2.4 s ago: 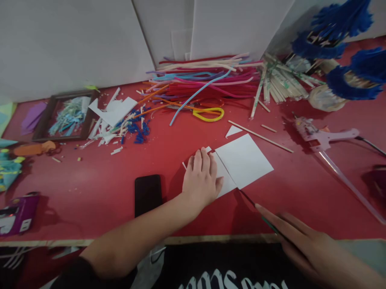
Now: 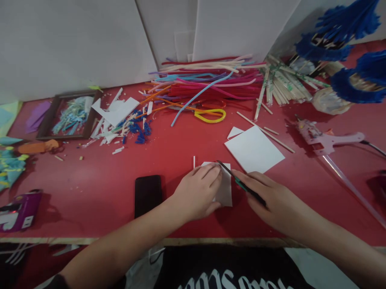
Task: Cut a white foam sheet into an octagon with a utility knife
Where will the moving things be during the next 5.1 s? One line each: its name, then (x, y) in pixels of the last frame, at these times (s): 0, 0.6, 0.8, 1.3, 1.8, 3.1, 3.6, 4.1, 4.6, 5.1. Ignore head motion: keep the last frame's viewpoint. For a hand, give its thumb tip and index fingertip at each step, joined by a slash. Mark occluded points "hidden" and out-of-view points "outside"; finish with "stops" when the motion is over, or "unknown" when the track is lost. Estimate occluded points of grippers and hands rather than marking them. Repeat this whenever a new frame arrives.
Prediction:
green and black utility knife: (244, 186) (243, 186) (242, 186) (256, 201) (261, 200) (241, 187) (238, 184) (238, 185) (268, 216) (267, 198)
white foam octagon workpiece: (218, 185) (217, 185) (217, 185) (217, 184) (214, 180) (212, 181) (213, 180) (212, 180) (213, 180) (209, 180)
thin white foam strip: (194, 162) (195, 163) (194, 162) (194, 161) hidden (181, 175) (181, 175) (181, 175) (181, 175) (188, 191)
left hand: (218, 204)/(222, 173) (217, 203)/(222, 174) (217, 201)/(222, 173) (221, 202)/(221, 172) (218, 196)/(209, 167) (215, 192)/(219, 170) (215, 192)/(220, 171) (216, 191)/(219, 171) (220, 194)/(218, 171) (212, 187)/(203, 169)
right hand: (249, 190)/(229, 172) (249, 190)/(227, 173) (249, 191)/(226, 173) (262, 206)/(237, 184) (263, 204)/(243, 180) (246, 190)/(224, 171) (246, 190)/(224, 171) (245, 189)/(224, 171) (279, 223)/(250, 197) (264, 203)/(250, 179)

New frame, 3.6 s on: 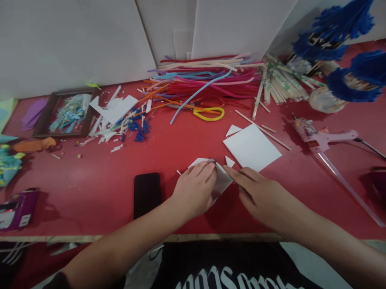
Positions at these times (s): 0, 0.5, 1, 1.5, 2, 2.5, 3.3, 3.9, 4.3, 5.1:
green and black utility knife: (236, 181) (235, 182) (265, 212) (264, 194) (259, 195) (267, 169) (293, 183) (276, 169) stops
small white foam triangle: (229, 161) (229, 161) (229, 161) (229, 161) (229, 161) (229, 161) (229, 161) (202, 135) (181, 135) (151, 135)
thin white foam strip: (179, 173) (179, 173) (179, 173) (186, 189) (195, 207) stops
left hand: (214, 189)/(218, 169) (214, 189)/(217, 169) (218, 191)/(216, 169) (211, 184)/(202, 167) (229, 156)/(226, 150) (219, 153)/(225, 154) (221, 163)/(224, 146) (196, 139)/(201, 135) (216, 152)/(213, 135) (231, 149)/(239, 136)
right hand: (243, 187)/(222, 169) (243, 186)/(222, 168) (275, 218)/(247, 194) (261, 199)/(247, 176) (250, 193)/(243, 178) (259, 161)/(263, 159) (281, 176)/(290, 174) (267, 164)/(275, 160) (267, 163)/(276, 160) (267, 162)/(269, 160)

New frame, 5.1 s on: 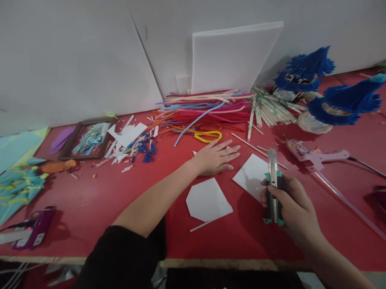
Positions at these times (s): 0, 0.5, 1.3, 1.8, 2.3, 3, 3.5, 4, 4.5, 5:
green and black utility knife: (273, 189) (271, 188) (249, 205) (245, 203) (244, 205) (245, 207) (243, 209) (242, 210) (249, 220) (275, 248)
white foam octagon workpiece: (207, 200) (207, 200) (211, 200) (216, 202) stops
small white foam triangle: (228, 150) (186, 153) (159, 146) stops
left hand: (233, 168)/(239, 156) (183, 173)/(189, 155) (218, 228)/(212, 197) (209, 221)/(219, 202) (219, 223)/(223, 195) (221, 223)/(225, 194) (218, 220)/(223, 195) (217, 218)/(224, 194) (224, 223)/(225, 192) (223, 224)/(223, 192)
right hand: (265, 182)/(269, 180) (264, 183)/(269, 179) (244, 202)/(239, 190) (246, 209)/(229, 190) (248, 211)/(229, 191) (247, 212)/(229, 193) (248, 214)/(230, 196) (247, 216)/(231, 196) (258, 227)/(237, 205) (279, 252)/(255, 223)

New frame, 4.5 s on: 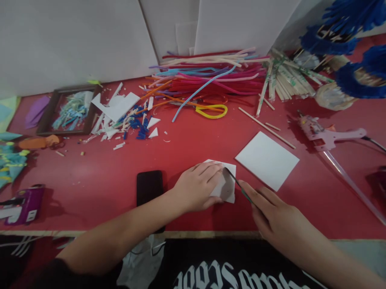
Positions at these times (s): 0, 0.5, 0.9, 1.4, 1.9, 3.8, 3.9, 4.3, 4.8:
green and black utility knife: (247, 197) (269, 221) (285, 187) (271, 163) (252, 162) (280, 155) (277, 156) (267, 158) (248, 173)
white foam octagon workpiece: (218, 181) (218, 181) (208, 182) (208, 182) (208, 182) (208, 182) (208, 182) (212, 184) (223, 174)
square white foam piece: (267, 160) (267, 160) (267, 160) (267, 160) (267, 160) (214, 38) (217, 34) stops
white foam triangle: hidden (241, 171) (241, 171) (194, 148) (154, 129) hidden hidden (143, 129) (143, 129)
left hand: (221, 200)/(224, 171) (220, 200)/(222, 171) (238, 188)/(226, 169) (218, 155)/(221, 153) (151, 130)/(154, 126) (191, 56)/(183, 51) (195, 69)/(190, 70) (209, 203)/(213, 184) (223, 193)/(224, 172)
right hand: (256, 203)/(236, 183) (271, 224)/(252, 200) (282, 192)/(277, 171) (266, 158)/(269, 137) (247, 155)/(241, 138) (282, 144)/(273, 148) unknown

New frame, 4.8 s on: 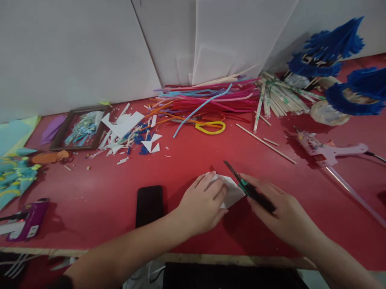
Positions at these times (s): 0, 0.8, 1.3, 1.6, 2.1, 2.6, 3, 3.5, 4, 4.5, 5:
green and black utility knife: (251, 190) (253, 202) (251, 202) (250, 205) (281, 235) (268, 195) (250, 198) (245, 192) (251, 202) (253, 204) (246, 201)
white foam octagon workpiece: (224, 191) (222, 191) (222, 191) (221, 191) (218, 190) (212, 187) stops
angular white foam offcut: hidden hidden hidden hidden (248, 199) (248, 199) (214, 167) (217, 178) (173, 139) (150, 140) (150, 140)
left hand: (227, 211)/(226, 188) (227, 210)/(229, 187) (223, 209)/(231, 187) (224, 209)/(229, 186) (228, 205)/(226, 183) (215, 189)/(207, 168) (211, 160)/(211, 157) (209, 169)/(209, 166) (167, 139)/(170, 137) (214, 192)/(214, 170) (218, 207)/(224, 183)
right hand: (250, 195)/(237, 176) (256, 205)/(234, 185) (256, 207)/(234, 188) (257, 210)/(234, 189) (284, 241)/(262, 214) (263, 192)/(247, 175) (252, 197)/(230, 183) (253, 201)/(230, 191) (260, 212)/(237, 205) (255, 204)/(237, 183) (251, 205)/(231, 184)

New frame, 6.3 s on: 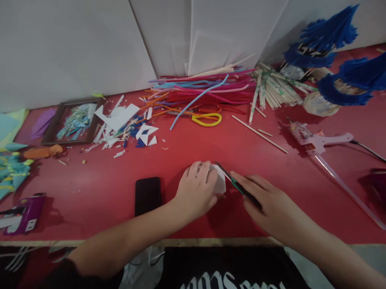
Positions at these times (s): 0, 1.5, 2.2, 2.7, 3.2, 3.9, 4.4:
green and black utility knife: (242, 189) (269, 194) (267, 185) (241, 155) (248, 153) (251, 153) (251, 152)
white foam octagon workpiece: (210, 179) (206, 182) (206, 182) (207, 181) (203, 171) (205, 177) (197, 168)
thin white foam strip: (226, 175) (228, 174) (179, 121) (155, 123) stops
left hand: (216, 193)/(215, 172) (216, 167)/(215, 165) (170, 128)/(174, 127) (216, 192)/(201, 166) (208, 197)/(213, 179) (189, 192)/(207, 156) (202, 191)/(193, 154)
right hand: (246, 193)/(227, 175) (269, 199)/(254, 177) (265, 188)/(256, 168) (238, 155)/(233, 136) (241, 148)/(239, 131) (243, 148)/(240, 130) (244, 149)/(244, 128)

